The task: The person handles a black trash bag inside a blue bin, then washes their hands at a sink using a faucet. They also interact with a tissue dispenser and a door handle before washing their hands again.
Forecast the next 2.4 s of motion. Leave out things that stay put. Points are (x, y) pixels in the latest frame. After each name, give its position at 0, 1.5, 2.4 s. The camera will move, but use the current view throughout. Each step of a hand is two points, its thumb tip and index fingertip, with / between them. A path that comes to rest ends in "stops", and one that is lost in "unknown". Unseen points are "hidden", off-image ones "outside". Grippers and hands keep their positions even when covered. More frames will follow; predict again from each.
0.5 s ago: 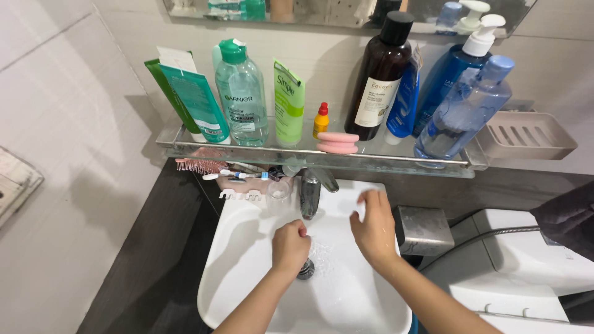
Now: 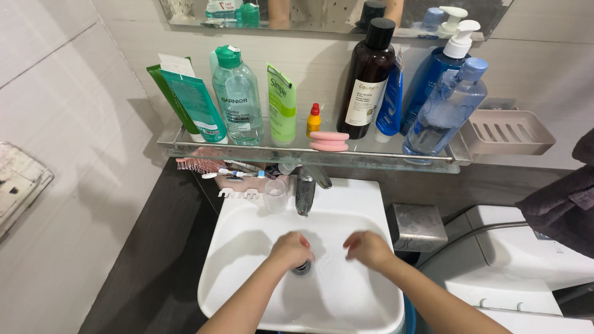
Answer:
left hand: (308, 259)/(303, 250) (530, 243)/(447, 188) outside/(558, 239)
right hand: (350, 260)/(349, 248) outside outside

